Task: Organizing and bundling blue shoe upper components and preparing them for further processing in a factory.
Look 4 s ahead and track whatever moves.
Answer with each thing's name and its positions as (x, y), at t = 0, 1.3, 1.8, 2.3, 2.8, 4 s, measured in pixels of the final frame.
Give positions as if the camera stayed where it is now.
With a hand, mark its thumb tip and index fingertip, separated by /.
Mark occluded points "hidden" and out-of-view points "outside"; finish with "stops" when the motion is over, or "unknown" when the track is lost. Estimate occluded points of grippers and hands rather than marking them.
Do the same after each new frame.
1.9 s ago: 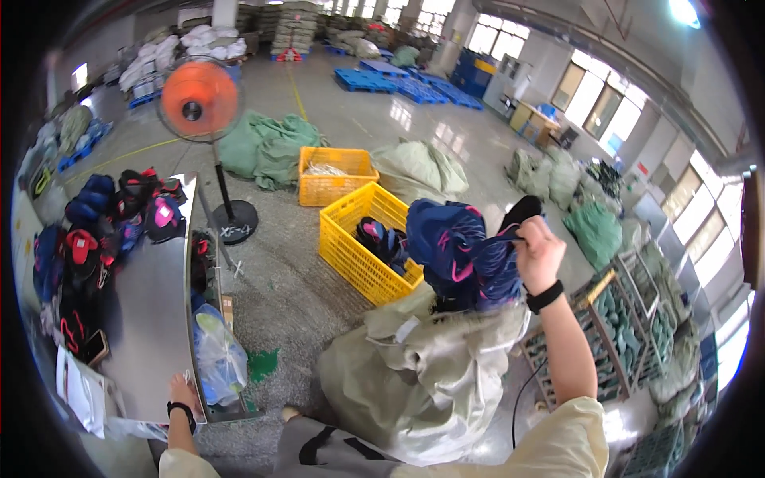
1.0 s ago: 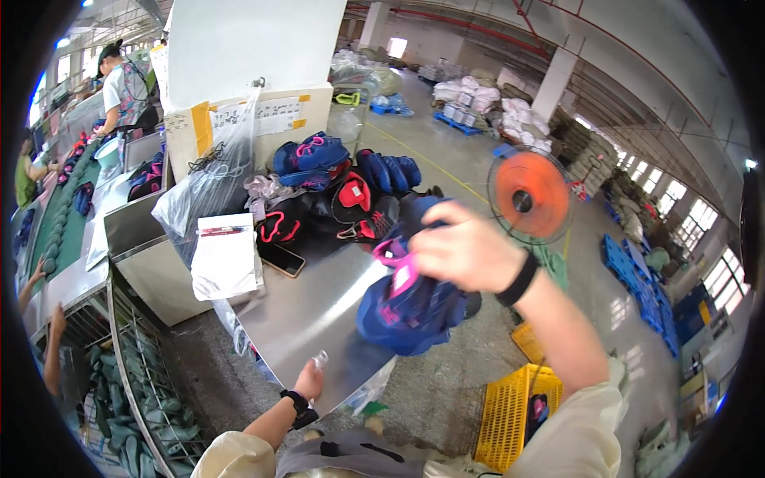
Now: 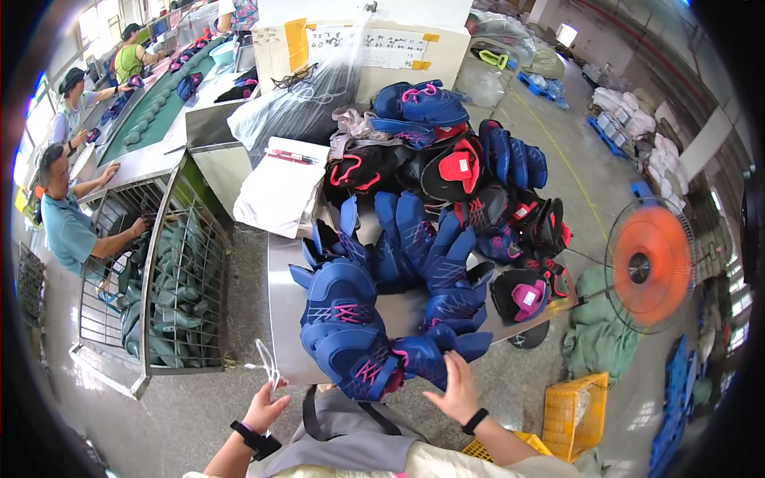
stack of blue shoe uppers with pink laces: (341, 317) (341, 317) (342, 303) (332, 323) (321, 303) (339, 310)
stack of blue shoe uppers with pink laces: (445, 287) (435, 277) (460, 304) (452, 314) (448, 309) (451, 289)
bunch of folded white strings: (268, 364) (358, 182) (416, 234) (380, 236) (379, 223) (359, 205)
left hand: (287, 399)/(284, 381) (357, 234)/(362, 211) (405, 255)/(409, 251) (371, 261)/(359, 260) (377, 249)/(374, 240) (366, 230)/(364, 236)
right hand: (431, 388)/(446, 356) (386, 220)/(381, 214) (435, 259)/(441, 252) (414, 268)/(421, 250) (402, 251)/(402, 248) (517, 172)/(506, 171)

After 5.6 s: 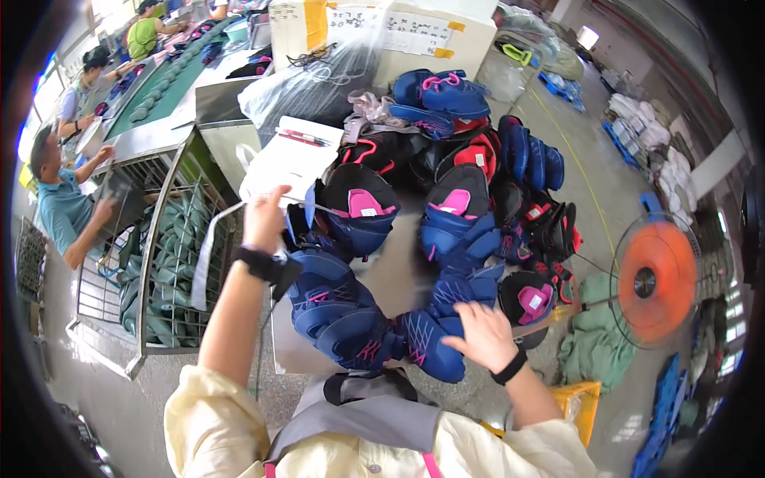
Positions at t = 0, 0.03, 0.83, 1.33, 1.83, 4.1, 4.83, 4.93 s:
stack of blue shoe uppers with pink laces: (325, 287) (325, 287) (325, 287) (325, 282) (319, 268) (125, 447) hidden hidden
stack of blue shoe uppers with pink laces: (457, 277) (461, 280) (476, 272) (476, 268) (469, 267) hidden hidden hidden
bunch of folded white strings: (247, 173) (243, 173) (428, 309) (360, 299) (373, 194) (136, 462) hidden hidden
long white tie string: hidden hidden (397, 220) (397, 220) (379, 271) hidden (42, 324) hidden
left hand: (286, 197)/(294, 188) (276, 195)/(283, 185) (419, 349)/(418, 329) (379, 316)/(384, 323) (377, 213)/(370, 206) (147, 452)/(143, 451) unknown
right hand: (442, 345)/(457, 314) (452, 353)/(470, 325) (469, 346)/(487, 330) (473, 345)/(487, 328) (469, 350)/(484, 335) (72, 365)/(71, 362) (47, 338)/(47, 338) (42, 332)/(45, 335)

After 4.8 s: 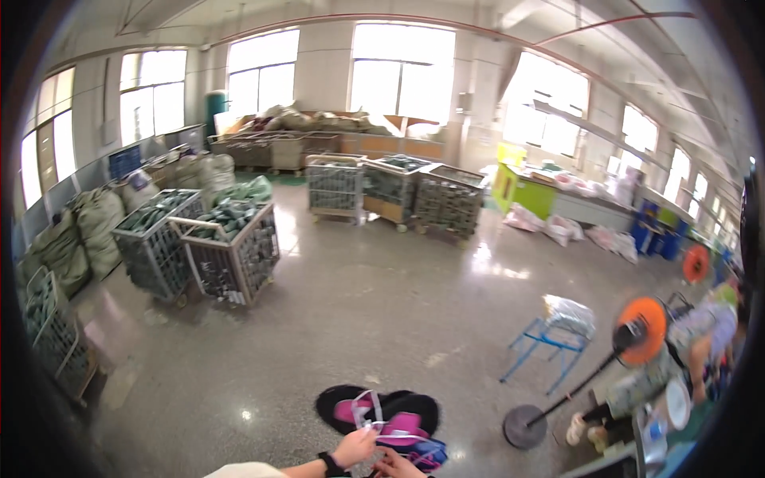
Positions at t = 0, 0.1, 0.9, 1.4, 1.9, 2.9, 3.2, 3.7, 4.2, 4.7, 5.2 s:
stack of blue shoe uppers with pink laces: (394, 424) (406, 400) (473, 283) (513, 256) (560, 266) (679, 274) (685, 307) (688, 334) (683, 336) (683, 336) hidden
bunch of folded white strings: (368, 412) (376, 387) (432, 255) (484, 235) (564, 250) (683, 250) (708, 277) (694, 312) (653, 280) (593, 245) (559, 239)
long white tie string: (404, 437) (421, 407) (524, 281) (554, 259) (579, 278) (686, 258) (700, 289) (682, 320) (647, 258) (585, 237) (561, 234)
left hand: (374, 434)/(373, 443) (385, 404)/(383, 416) (435, 261)/(435, 266) (485, 240)/(484, 243) (560, 252)/(555, 255) (681, 252)/(680, 257) (704, 280)/(702, 284) (688, 310)/(689, 313) (650, 278)/(652, 281) (600, 249)/(597, 253) (559, 237)/(563, 242)
right hand: (377, 462)/(375, 450) (383, 428)/(379, 432) (523, 290)/(519, 297) (549, 258)/(546, 262) (570, 280)/(566, 279) (689, 266)/(684, 270) (703, 293)/(700, 298) (674, 322)/(670, 325) (650, 245)/(647, 250) (575, 229)/(572, 232) (543, 238)/(537, 230)

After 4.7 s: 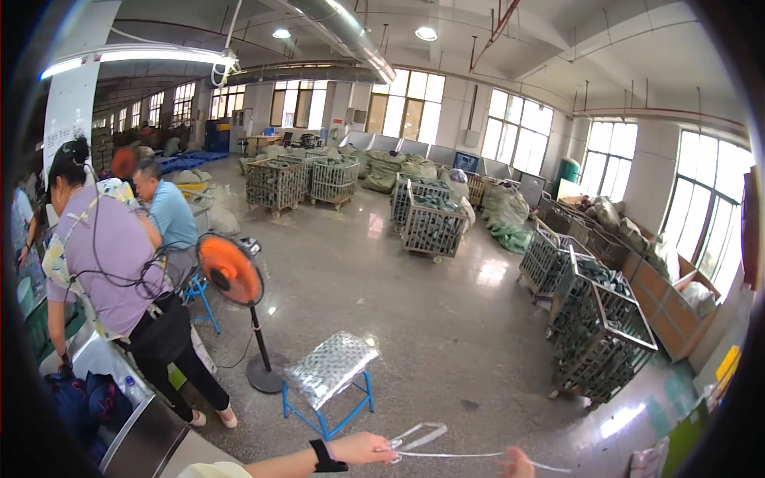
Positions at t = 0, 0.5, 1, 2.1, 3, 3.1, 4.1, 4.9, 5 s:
bunch of folded white strings: (412, 440) (419, 317) (394, 266) (328, 215) (248, 182) (242, 184) (189, 181) (143, 186) (130, 186)
long white tie string: (466, 455) (445, 344) (426, 285) hidden (255, 190) (252, 182) hidden hidden hidden
left hand: (392, 454)/(391, 457) (421, 316)/(417, 330) (399, 274)/(404, 284) (328, 217)/(329, 222) (250, 189)/(251, 192) (242, 188)/(244, 190) (194, 179)/(192, 181) (148, 187)/(148, 189) (135, 187)/(135, 190)
right hand: (518, 456)/(510, 450) (473, 367)/(485, 349) (450, 290)/(449, 295) (327, 214)/(326, 216) (256, 188)/(256, 191) (254, 180)/(252, 181) (194, 183)/(195, 185) (163, 183)/(163, 185) (159, 185)/(158, 187)

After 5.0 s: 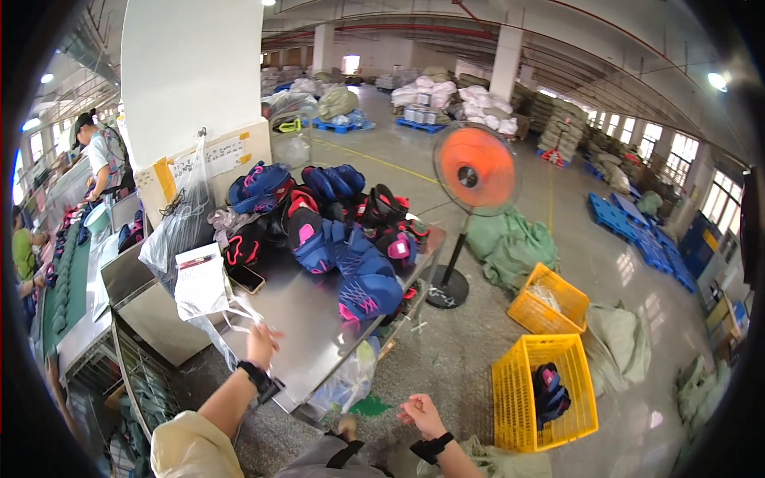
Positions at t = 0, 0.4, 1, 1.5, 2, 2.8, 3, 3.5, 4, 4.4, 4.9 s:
stack of blue shoe uppers with pink laces: (349, 263) (352, 270) (348, 305) (253, 333) (121, 374) (83, 221) (93, 219) (116, 240) (116, 240) (116, 240) hidden
bunch of folded white strings: (239, 313) (281, 238) (286, 305) (178, 361) (93, 426) (51, 261) (63, 241) (111, 213) (191, 271) (271, 400) (337, 464)
left hand: (269, 328)/(272, 332) (317, 244)/(292, 240) (333, 295)/(319, 291) (227, 338)/(219, 335) (117, 404)/(111, 404) (71, 247)/(71, 239) (80, 235)/(80, 231) (112, 213)/(114, 218) (134, 268)/(130, 272) (216, 389)/(229, 395) (316, 467)/(323, 461)
right hand: (405, 404)/(409, 398) (379, 324)/(407, 304) (394, 338)/(390, 311) (322, 373)/(308, 327) (185, 392)/(166, 357) (119, 242)/(117, 218) (120, 241)/(118, 215) (123, 256)/(123, 246) (139, 275)/(131, 244) (226, 403)/(231, 407) (323, 459)/(334, 457)

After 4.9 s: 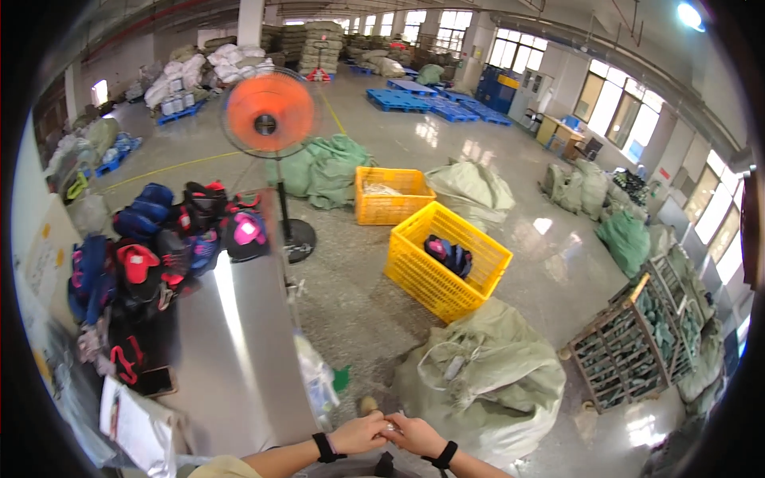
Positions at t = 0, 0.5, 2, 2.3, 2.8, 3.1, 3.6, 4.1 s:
bunch of folded white strings: (387, 427) (399, 364) (391, 162) hidden hidden hidden hidden hidden
large pale green woven sack: (484, 380) (484, 380) (484, 380) (484, 380) (484, 380) (509, 357) (518, 362) (532, 315)
left hand: (389, 441)/(383, 433) (396, 350)/(396, 339) (389, 166)/(389, 165) (411, 194)/(412, 198) (380, 211)/(382, 213) (392, 221)/(392, 223) (468, 283)/(471, 286) (485, 337)/(479, 349)
right hand: (385, 430)/(386, 420) (399, 344)/(404, 354) (434, 238)/(439, 241) (416, 256)/(423, 256) (429, 293)/(432, 299) (478, 362)/(483, 369) (486, 349)/(487, 353) (490, 324)/(491, 326)

